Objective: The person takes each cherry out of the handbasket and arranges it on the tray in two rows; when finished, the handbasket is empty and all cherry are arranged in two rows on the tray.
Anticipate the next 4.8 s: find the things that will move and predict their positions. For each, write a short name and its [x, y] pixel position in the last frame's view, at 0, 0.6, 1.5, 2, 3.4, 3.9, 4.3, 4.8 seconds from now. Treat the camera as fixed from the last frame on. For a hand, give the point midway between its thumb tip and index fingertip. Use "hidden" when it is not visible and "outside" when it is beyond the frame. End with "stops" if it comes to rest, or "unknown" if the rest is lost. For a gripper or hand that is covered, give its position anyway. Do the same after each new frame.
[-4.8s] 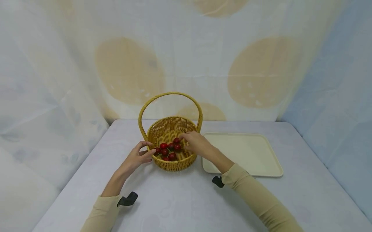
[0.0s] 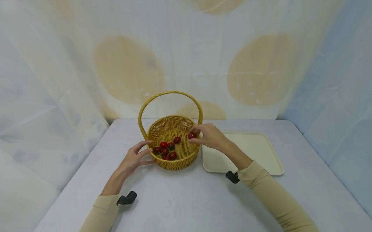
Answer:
dark red cherry: [192, 136] [213, 135] [214, 135] [213, 136] [213, 136] [213, 136] [213, 136] hidden
right hand: [191, 139] [211, 137] [212, 135] [213, 137] [214, 133] [214, 129] [206, 131] [191, 136]

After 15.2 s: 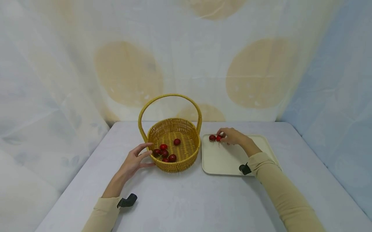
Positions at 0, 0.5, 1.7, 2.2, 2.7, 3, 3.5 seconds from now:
right hand: [219, 138] [219, 137] [216, 137] [209, 140] [199, 143] [194, 142] [182, 145]

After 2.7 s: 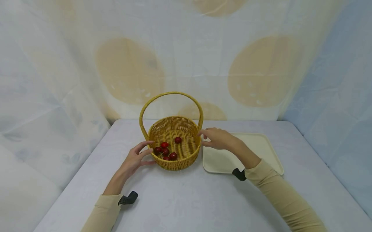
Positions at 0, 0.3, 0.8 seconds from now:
right hand: [200, 141] [195, 140] [183, 143]

